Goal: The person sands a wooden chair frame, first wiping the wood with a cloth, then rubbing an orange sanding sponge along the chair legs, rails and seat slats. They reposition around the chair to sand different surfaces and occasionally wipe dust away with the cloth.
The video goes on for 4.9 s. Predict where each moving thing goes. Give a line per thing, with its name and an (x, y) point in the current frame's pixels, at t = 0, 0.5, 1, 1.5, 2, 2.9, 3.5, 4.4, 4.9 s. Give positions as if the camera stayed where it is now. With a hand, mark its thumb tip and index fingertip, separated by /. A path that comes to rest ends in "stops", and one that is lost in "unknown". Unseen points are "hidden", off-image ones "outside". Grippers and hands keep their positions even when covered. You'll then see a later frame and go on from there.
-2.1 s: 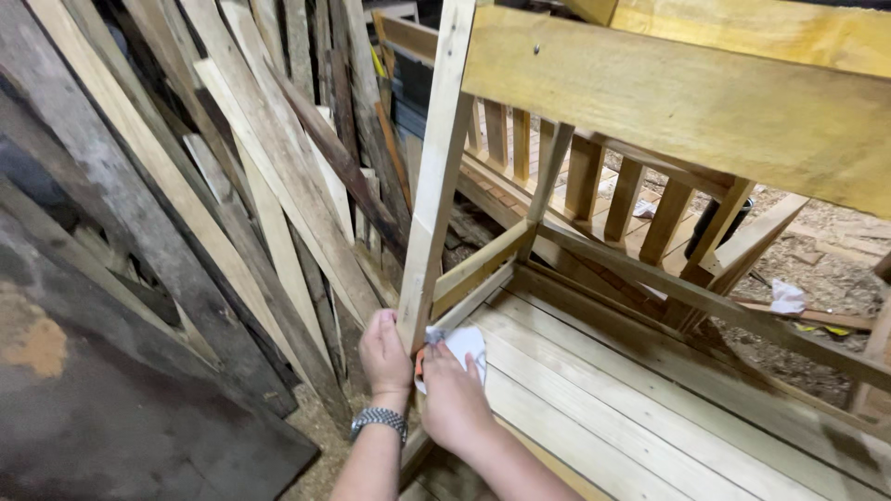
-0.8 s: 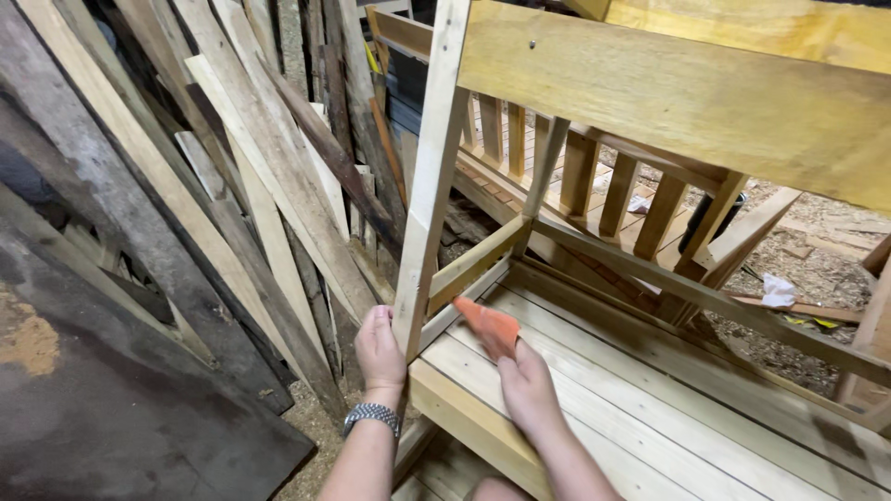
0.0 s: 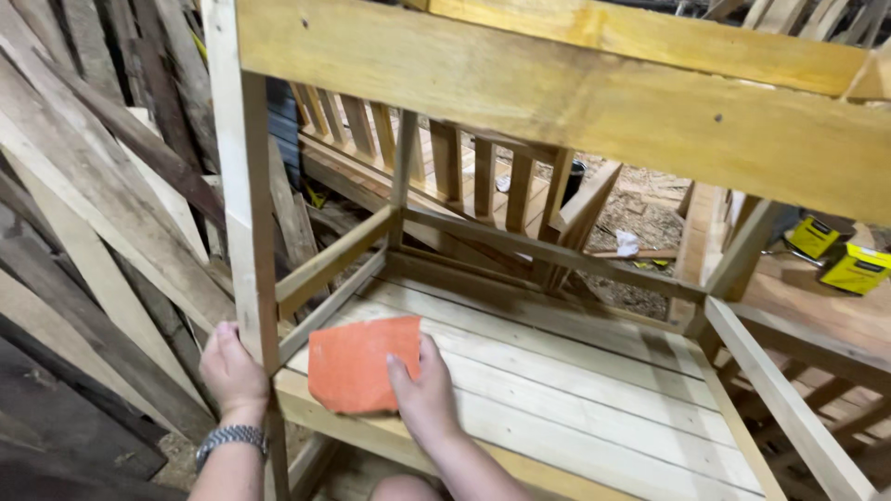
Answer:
orange sandpaper sheet with white backing: (362, 365) (390, 351) (514, 361) (547, 400) (548, 392) (551, 396) (551, 387) (577, 387) (552, 376)
left hand: (222, 323)/(245, 326) (220, 316)/(240, 320) (373, 322)/(358, 295) (540, 371)/(536, 370) (540, 368)/(521, 351) (537, 367)/(524, 355) (541, 361)/(527, 347) (567, 362)/(556, 346) (397, 320)/(371, 309)
right hand: (390, 358)/(397, 333) (422, 343)/(415, 336) (556, 356)/(546, 352) (602, 378)/(594, 363) (581, 398)/(593, 368) (582, 404)/(592, 371) (596, 386)/(601, 359) (592, 388)/(585, 363) (567, 357)/(542, 349)

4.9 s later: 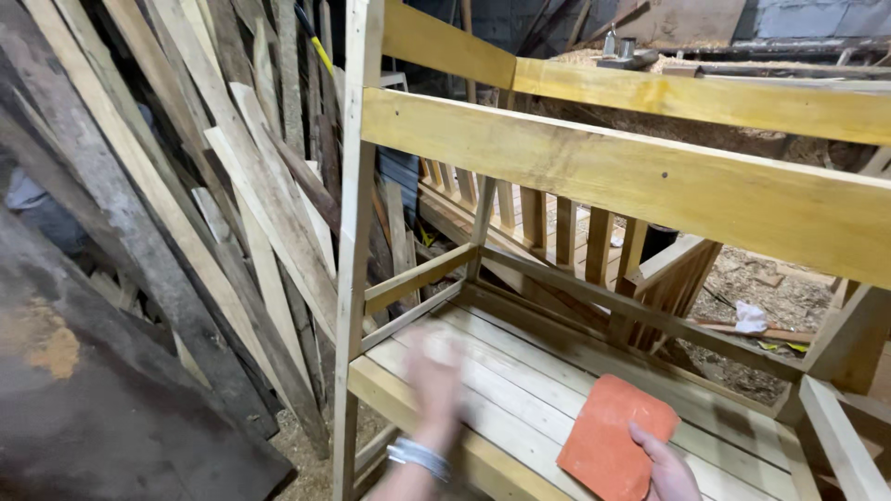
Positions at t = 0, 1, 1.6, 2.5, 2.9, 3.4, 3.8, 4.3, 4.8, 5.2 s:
orange sandpaper sheet with white backing: (615, 437) (457, 317) (459, 304) (462, 305) (422, 358) (430, 341) (415, 357) (392, 347) (396, 371) (422, 387)
left hand: (459, 341)/(439, 328) (387, 319)/(375, 307) (390, 320)/(377, 312) (379, 311)/(373, 319) (378, 313)/(369, 319) (375, 315)/(369, 323) (374, 314)/(367, 318) (377, 313)/(365, 302) (381, 316)/(372, 303) (379, 318)/(374, 302)
right hand: (634, 418)/(609, 407) (462, 353)/(453, 297) (429, 308)/(418, 284) (454, 313)/(444, 275) (385, 380)/(381, 359) (401, 362)/(403, 350) (380, 377)/(373, 355) (378, 363)/(371, 365) (386, 376)/(380, 372) (433, 378)/(421, 367)

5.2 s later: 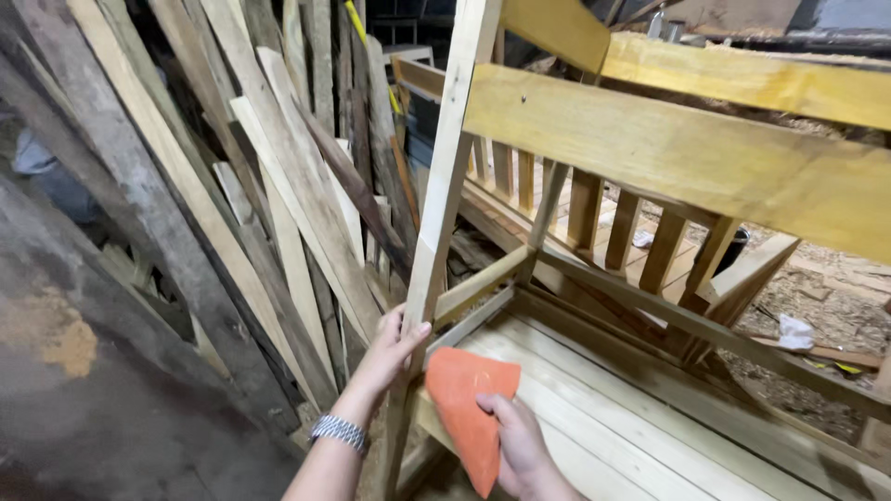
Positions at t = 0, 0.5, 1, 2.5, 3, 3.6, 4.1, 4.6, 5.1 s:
orange sandpaper sheet with white backing: (469, 404) (363, 373) (403, 330) (389, 336) (387, 340) (394, 327) (404, 355) (395, 364) (393, 341)
left hand: (425, 325)/(416, 305) (361, 361)/(364, 355) (409, 327)/(423, 318) (394, 332)/(409, 340) (391, 334)/(410, 329) (400, 325)/(413, 326) (414, 356)/(406, 332) (406, 368)/(406, 345) (398, 333)/(415, 324)
right hand: (483, 396)/(467, 381) (432, 373)/(438, 352) (436, 427)/(438, 360) (425, 426)/(433, 363) stops

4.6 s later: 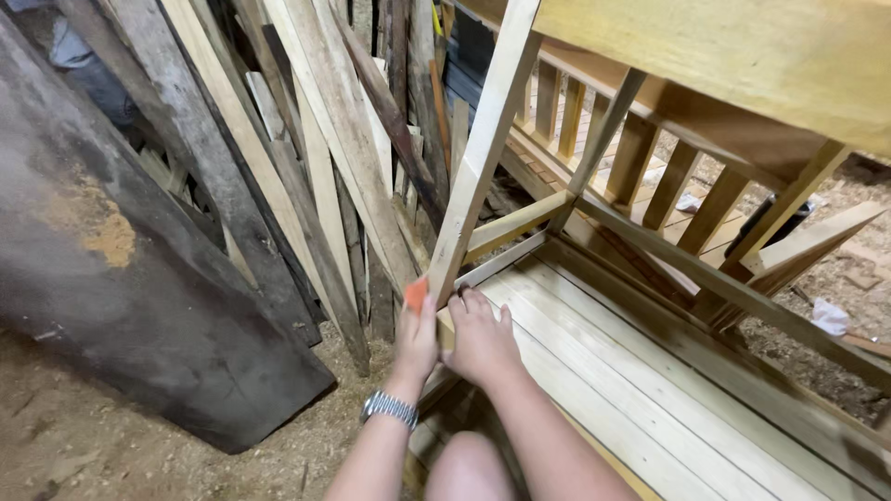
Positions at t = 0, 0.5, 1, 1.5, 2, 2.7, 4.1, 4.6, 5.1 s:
orange sandpaper sheet with white backing: (416, 295) (416, 273) (410, 269) (429, 260) (438, 231) (437, 261) (432, 259) (426, 296) (441, 333)
left hand: (427, 300)/(429, 279) (422, 266)/(440, 259) (416, 257)/(434, 250) (451, 265)/(432, 229) (462, 236)/(437, 211) (461, 262)/(418, 229) (452, 267)/(427, 236) (441, 290)/(418, 264) (445, 321)/(472, 310)
right hand: (447, 357)/(456, 298) (442, 357)/(454, 297) (439, 359)/(450, 300) (438, 345)/(450, 297) (435, 346)/(448, 290) (466, 383)/(486, 307) (467, 382)/(489, 304) (472, 381)/(492, 301) (507, 393)/(527, 328)

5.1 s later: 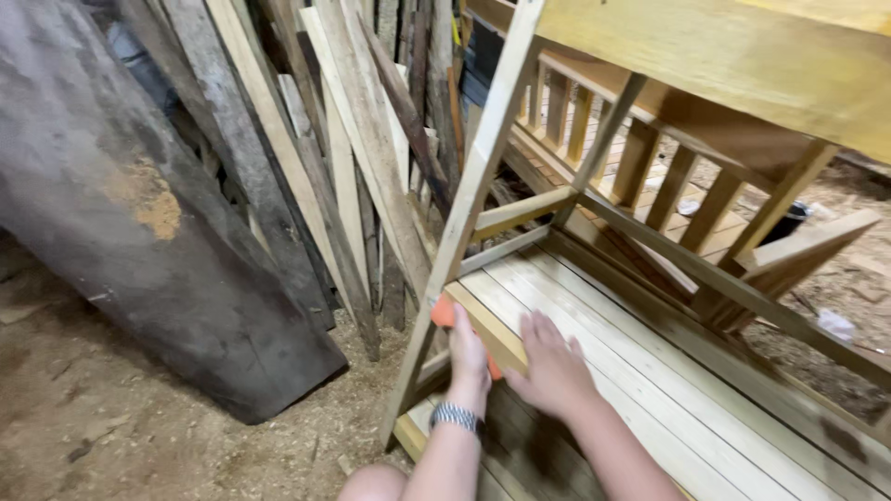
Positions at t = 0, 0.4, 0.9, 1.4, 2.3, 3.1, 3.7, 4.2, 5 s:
orange sandpaper sheet with white backing: (448, 317) (468, 331) (440, 317) (441, 324) (439, 318) (460, 324) (444, 303) (453, 314) (517, 388)
left hand: (453, 305)/(478, 298) (472, 321)/(482, 312) (455, 310)/(473, 312) (439, 307)/(455, 317) (454, 314)/(473, 318) (482, 319)/(449, 295) (462, 308)/(455, 281) (475, 312)/(444, 281) (530, 378)/(491, 368)
right hand: (508, 373)/(529, 314) (527, 401)/(557, 336) (524, 402)/(556, 334) (521, 400)/(554, 332) (524, 380)/(546, 331) (523, 368)/(546, 332) (518, 370)/(541, 334) (613, 452)/(624, 407) (605, 433)/(620, 395)

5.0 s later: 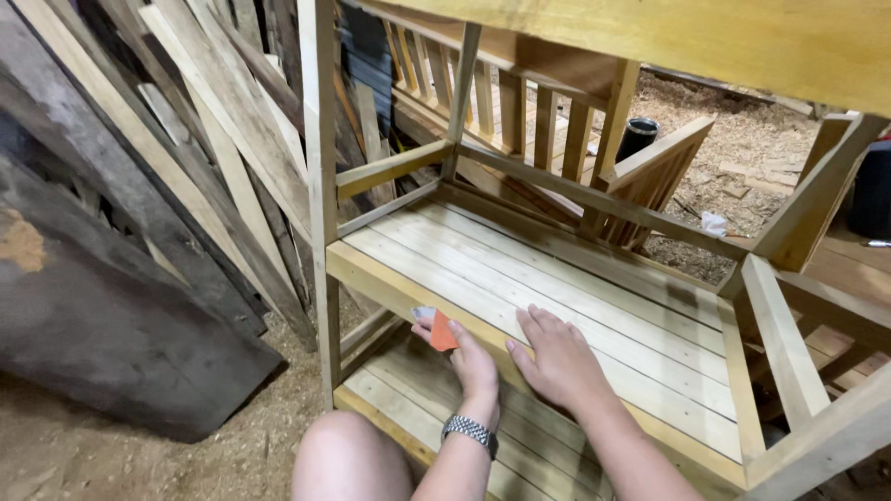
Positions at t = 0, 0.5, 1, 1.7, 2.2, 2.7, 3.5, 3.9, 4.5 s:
orange sandpaper sheet with white backing: (440, 331) (432, 341) (463, 349) (441, 333) (453, 343) (445, 348) (529, 396) (457, 351) (525, 427)
left hand: (447, 318)/(415, 322) (429, 323)/(441, 314) (467, 338)/(495, 327) (434, 315)/(460, 301) (435, 323)/(465, 307) (428, 323)/(460, 308) (520, 372)/(531, 367) (439, 329)/(463, 318) (512, 397)/(521, 397)
right hand: (512, 344)/(523, 311) (511, 342)/(522, 311) (512, 339)/(523, 309) (532, 367)/(536, 321) (549, 386)/(558, 331) (549, 369)/(557, 329) (550, 366)/(558, 328) (546, 364)/(557, 329) (574, 376)/(571, 371)

